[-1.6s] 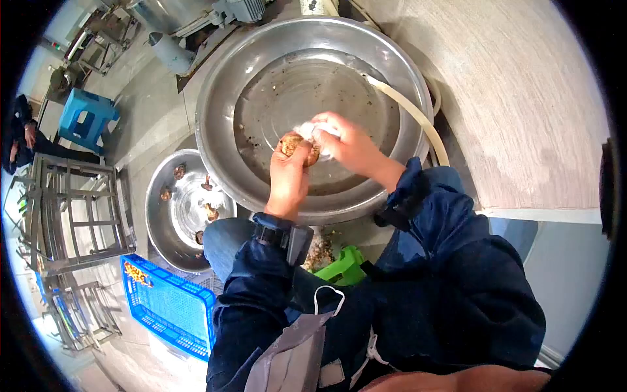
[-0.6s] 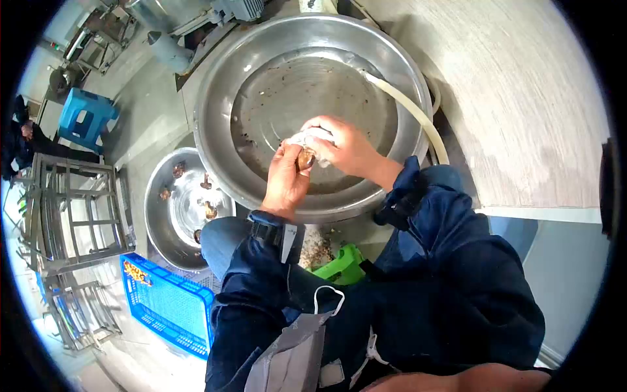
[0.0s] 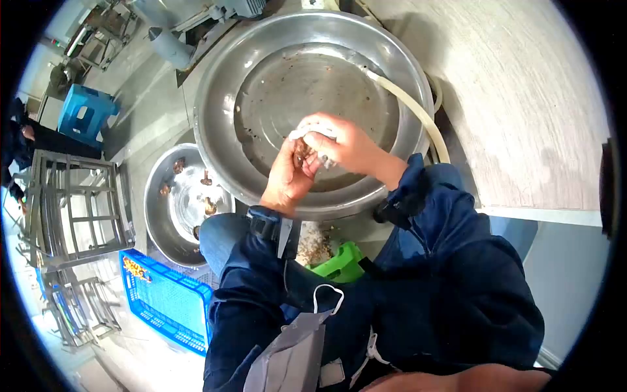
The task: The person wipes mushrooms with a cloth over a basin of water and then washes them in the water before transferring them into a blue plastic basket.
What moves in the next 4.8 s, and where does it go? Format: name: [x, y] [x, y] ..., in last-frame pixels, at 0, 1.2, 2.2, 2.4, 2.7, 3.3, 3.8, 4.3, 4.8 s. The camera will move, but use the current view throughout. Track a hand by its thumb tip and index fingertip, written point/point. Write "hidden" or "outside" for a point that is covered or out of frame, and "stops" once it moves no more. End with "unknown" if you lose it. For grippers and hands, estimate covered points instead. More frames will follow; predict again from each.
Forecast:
large tan-brown mushroom: [304, 153] [309, 150] [299, 131] [304, 144] [300, 133] [294, 137] [290, 149] [299, 143] [345, 127]
small white cloth: [313, 134] [317, 132] [305, 146] [313, 129] [300, 151] [313, 145] [374, 103] [383, 102] [366, 102]
left hand: [293, 135]/[306, 133] [297, 133]/[311, 131] [276, 125]/[301, 118] [281, 127]/[306, 123] [275, 126]/[304, 118] [272, 129]/[298, 120] [293, 136]/[288, 134] [305, 148]/[302, 139] [347, 134]/[344, 112]
right hand: [310, 135]/[302, 132] [313, 131]/[310, 124] [303, 150]/[297, 142] [310, 134]/[304, 127] [308, 153]/[301, 149] [319, 149]/[313, 147] [376, 109]/[372, 101] [385, 108]/[383, 101] [359, 104]/[358, 98]

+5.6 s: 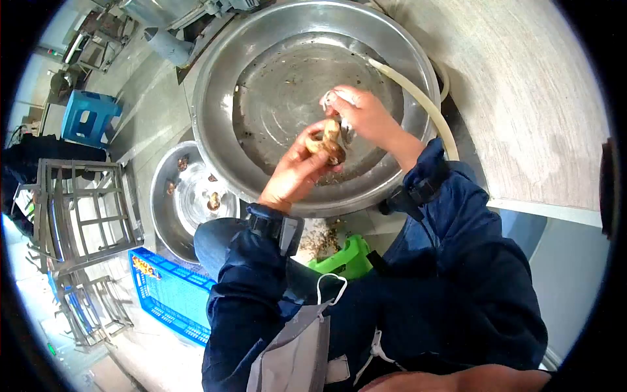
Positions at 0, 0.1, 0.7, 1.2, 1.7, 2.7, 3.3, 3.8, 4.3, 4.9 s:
large tan-brown mushroom: [327, 143] [322, 141] [310, 137] [312, 134] [310, 132] [284, 148] [263, 137] [283, 144] [303, 139] [284, 141]
small white cloth: [335, 101] [333, 105] [328, 126] [331, 118] [327, 123] [356, 100] [354, 152] [306, 139] [319, 132] [310, 132]
left hand: [325, 153]/[328, 127] [318, 148]/[324, 124] [316, 147]/[308, 126] [319, 146]/[312, 125] [315, 144]/[308, 125] [293, 156]/[289, 150] [264, 153]/[253, 129] [293, 152]/[284, 130] [313, 146]/[310, 131] [272, 139]/[299, 136]
right hand: [330, 102]/[323, 106] [327, 103]/[315, 102] [329, 138]/[329, 126] [328, 130]/[328, 118] [325, 130]/[324, 117] [354, 105]/[355, 100] [354, 158]/[344, 146] [299, 148]/[300, 138] [313, 141]/[316, 131] [294, 128]/[289, 122]

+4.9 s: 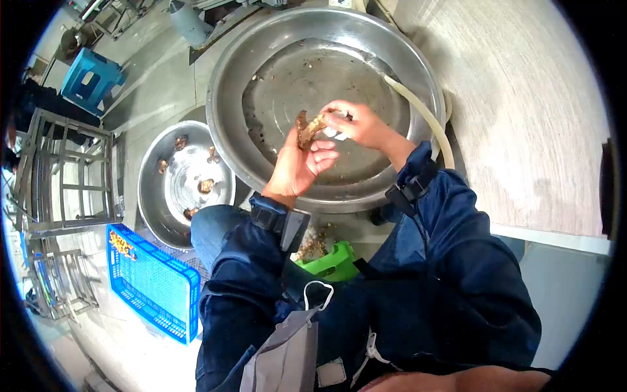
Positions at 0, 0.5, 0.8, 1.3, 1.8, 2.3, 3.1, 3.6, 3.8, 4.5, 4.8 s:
large tan-brown mushroom: [309, 129] [334, 138] [337, 144] [335, 154] [335, 142] [334, 144] [321, 133] [326, 134] [323, 127] [325, 137] [329, 143]
small white cloth: [338, 124] [342, 117] [338, 118] [326, 133] [337, 123] [339, 128] [329, 126] [342, 119] [352, 119] [332, 129] [330, 119]
left hand: [298, 125]/[324, 127] [314, 127]/[318, 122] [333, 132]/[338, 130] [343, 147]/[341, 144] [343, 142]/[340, 139] [340, 149]/[334, 138] [323, 146]/[322, 135] [333, 141]/[327, 127] [340, 138]/[318, 104] [327, 150]/[324, 127] [328, 146]/[331, 125]
right hand: [326, 118]/[318, 113] [336, 111]/[329, 102] [331, 117]/[328, 106] [326, 122]/[323, 121] [336, 110]/[336, 115] [336, 108]/[325, 117] [325, 123]/[322, 126] [334, 125]/[329, 114] [342, 111]/[337, 110] [330, 115]/[317, 106] [335, 118]/[324, 113]

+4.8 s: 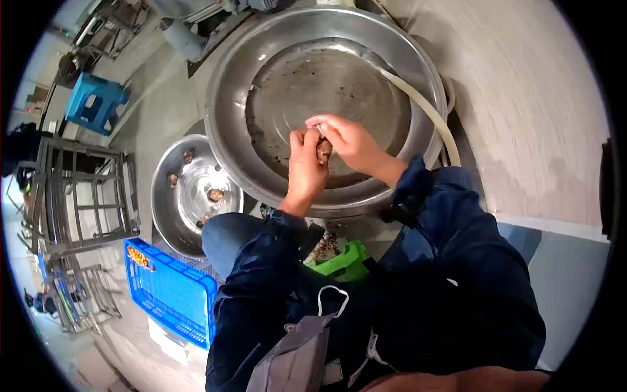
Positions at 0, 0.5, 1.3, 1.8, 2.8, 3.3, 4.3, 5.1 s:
large tan-brown mushroom: [322, 150] [325, 143] [304, 143] [323, 149] [290, 155] [325, 142] [157, 171] [147, 254]
small white cloth: [320, 127] [345, 120] [350, 127] [355, 143] [318, 147] [328, 119] [465, 161] [324, 157]
left hand: [322, 153]/[323, 133] [329, 146]/[329, 129] [316, 139]/[308, 133] [318, 149]/[317, 144] [273, 146]/[294, 145] [320, 131]/[333, 129] [154, 162]/[161, 153] [136, 242]/[140, 238]
right hand: [324, 126]/[314, 121] [344, 104]/[331, 97] [342, 134]/[339, 128] [355, 146]/[357, 147] [316, 148]/[311, 136] [331, 120]/[324, 108] [438, 81]/[432, 53] [323, 134]/[321, 126]

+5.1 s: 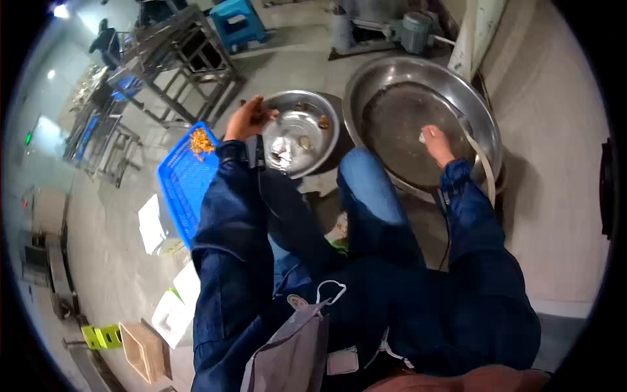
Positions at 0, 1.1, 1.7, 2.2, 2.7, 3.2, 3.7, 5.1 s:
large tan-brown mushroom: [260, 115] hidden [299, 164] [292, 160] [286, 164] [283, 161] [295, 161] [279, 155]
small white cloth: [423, 136] [398, 163] hidden hidden hidden hidden hidden hidden

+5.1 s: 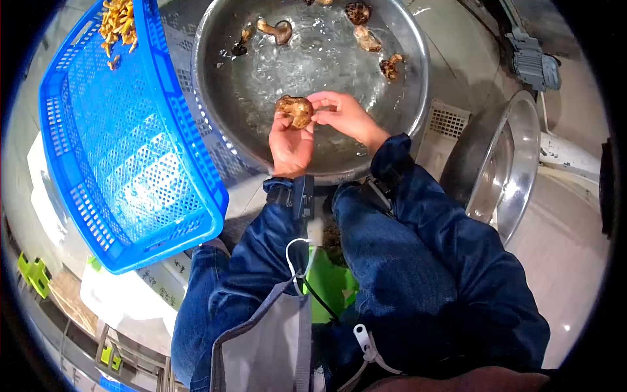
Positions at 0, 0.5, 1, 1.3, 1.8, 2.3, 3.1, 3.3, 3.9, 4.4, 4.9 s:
large tan-brown mushroom: [295, 111] [297, 111] [300, 111] [297, 120] [305, 122] [300, 112] [305, 119] [310, 118] [307, 121] [306, 123] hidden
small dark-capped mushroom: [391, 67] [391, 67] [391, 67] [391, 67] [391, 67] [391, 67] [391, 67] [391, 67] [322, 95] [319, 101] [325, 100]
left hand: [290, 117]/[290, 102] [303, 117]/[291, 99] [303, 117]/[292, 98] [304, 113]/[299, 107] [323, 117]/[318, 106] [283, 110]/[298, 101] [290, 102]/[302, 97] [302, 104]/[311, 106] [320, 112]/[313, 99] [320, 112]/[319, 104] [325, 122]/[322, 108]
right hand: [311, 114]/[309, 103] [309, 106]/[307, 103] [317, 104]/[310, 101] [338, 93]/[333, 91] [307, 96]/[299, 103] [325, 94]/[319, 88] [312, 106]/[302, 91] [321, 101]/[318, 96] [329, 96]/[321, 86] [322, 103]/[318, 88] [321, 105]/[315, 92]

